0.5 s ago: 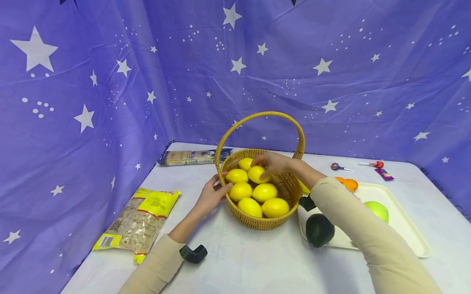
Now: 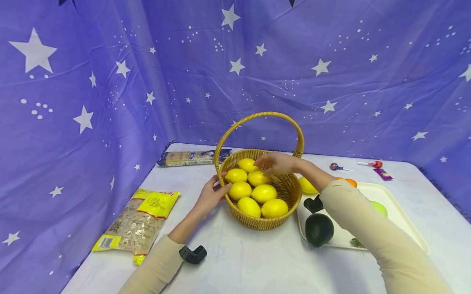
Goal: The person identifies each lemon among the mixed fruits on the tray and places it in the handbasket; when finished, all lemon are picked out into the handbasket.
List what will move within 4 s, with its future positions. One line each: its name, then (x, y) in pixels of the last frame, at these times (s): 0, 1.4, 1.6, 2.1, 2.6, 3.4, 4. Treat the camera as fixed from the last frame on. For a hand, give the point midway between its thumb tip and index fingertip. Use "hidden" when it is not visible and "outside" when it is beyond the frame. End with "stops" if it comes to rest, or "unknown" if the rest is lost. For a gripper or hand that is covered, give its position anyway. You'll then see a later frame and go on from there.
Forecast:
yellow lemon: (308, 185) (310, 185) (310, 185) (317, 163) (294, 177) (278, 180) (281, 185)
right hand: (261, 171) (311, 184) (311, 186) (320, 162) (297, 173) (280, 179) (282, 177)

